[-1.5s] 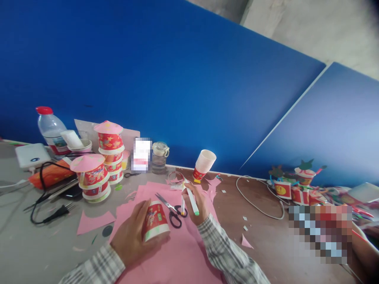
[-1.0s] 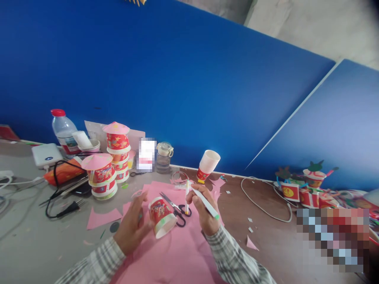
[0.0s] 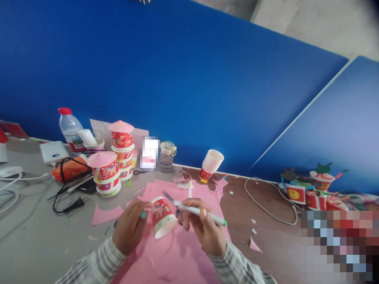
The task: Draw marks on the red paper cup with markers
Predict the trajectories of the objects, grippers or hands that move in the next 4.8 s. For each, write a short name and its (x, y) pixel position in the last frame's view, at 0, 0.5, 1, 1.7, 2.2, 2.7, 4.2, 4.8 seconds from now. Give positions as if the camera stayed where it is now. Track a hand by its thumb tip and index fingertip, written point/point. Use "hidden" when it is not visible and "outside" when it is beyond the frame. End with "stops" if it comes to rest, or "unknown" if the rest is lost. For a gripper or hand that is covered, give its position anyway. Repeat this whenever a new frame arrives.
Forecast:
white marker with green end: (203, 214) (187, 229) (187, 230) (174, 248) (173, 247) (186, 227) hidden (176, 227)
green marker cap: (144, 215) (151, 220) (137, 201) (146, 213) (152, 218) (168, 198) hidden hidden
white marker with yellow end: (190, 192) (190, 192) (190, 192) (190, 192) (190, 192) (190, 192) (198, 187) (199, 204)
yellow marker cap: (191, 184) (191, 184) (191, 184) (191, 184) (191, 184) (191, 184) (197, 175) (188, 181)
left hand: (148, 212)/(151, 205) (153, 218)/(159, 209) (142, 204)/(140, 188) (143, 203)/(151, 201) (148, 210)/(156, 204) (135, 202)/(141, 190) (169, 233)/(161, 195) (164, 234)/(158, 195)
right hand: (202, 210)/(185, 204) (183, 226)/(169, 225) (184, 227)/(170, 224) (168, 262)/(159, 229) (167, 257)/(157, 227) (177, 230)/(174, 207) (197, 192)/(193, 181) (192, 203)/(195, 197)

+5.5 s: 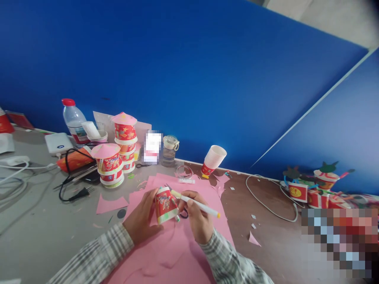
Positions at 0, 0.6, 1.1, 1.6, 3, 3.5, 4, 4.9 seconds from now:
white marker with yellow end: (198, 204) (207, 193) (208, 192) (192, 210) (192, 208) stops
yellow marker cap: (175, 193) (190, 183) (176, 184) stops
right hand: (189, 201)/(183, 196) (199, 186)/(192, 183) (201, 187)/(193, 184) (182, 206)/(177, 204) stops

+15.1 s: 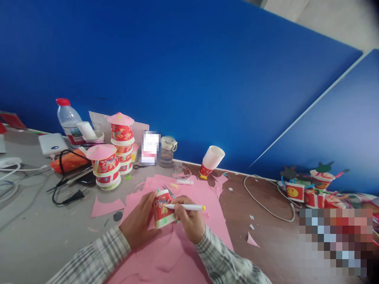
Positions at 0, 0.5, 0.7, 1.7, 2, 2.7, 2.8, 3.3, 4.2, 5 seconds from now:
right hand: (176, 204)/(172, 205) (177, 204)/(174, 205) (179, 203)/(176, 204) (180, 203)/(177, 206) (180, 204)/(177, 208) (178, 203)/(175, 207) (178, 204)/(175, 208) (178, 205)/(175, 209) (180, 205)/(177, 207) (179, 210)/(175, 213)

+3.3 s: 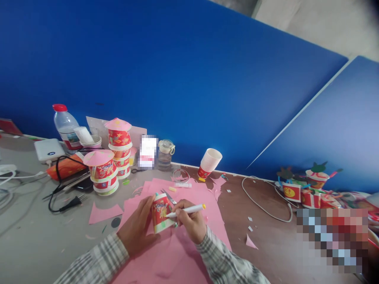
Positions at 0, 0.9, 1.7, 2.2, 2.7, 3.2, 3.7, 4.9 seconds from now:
right hand: (177, 210)/(174, 213) (178, 209)/(175, 212) (178, 214)/(174, 218) (178, 213)/(174, 217) (177, 215)/(173, 218) (178, 213)/(174, 217) (177, 215)/(173, 219) (175, 217)/(169, 223)

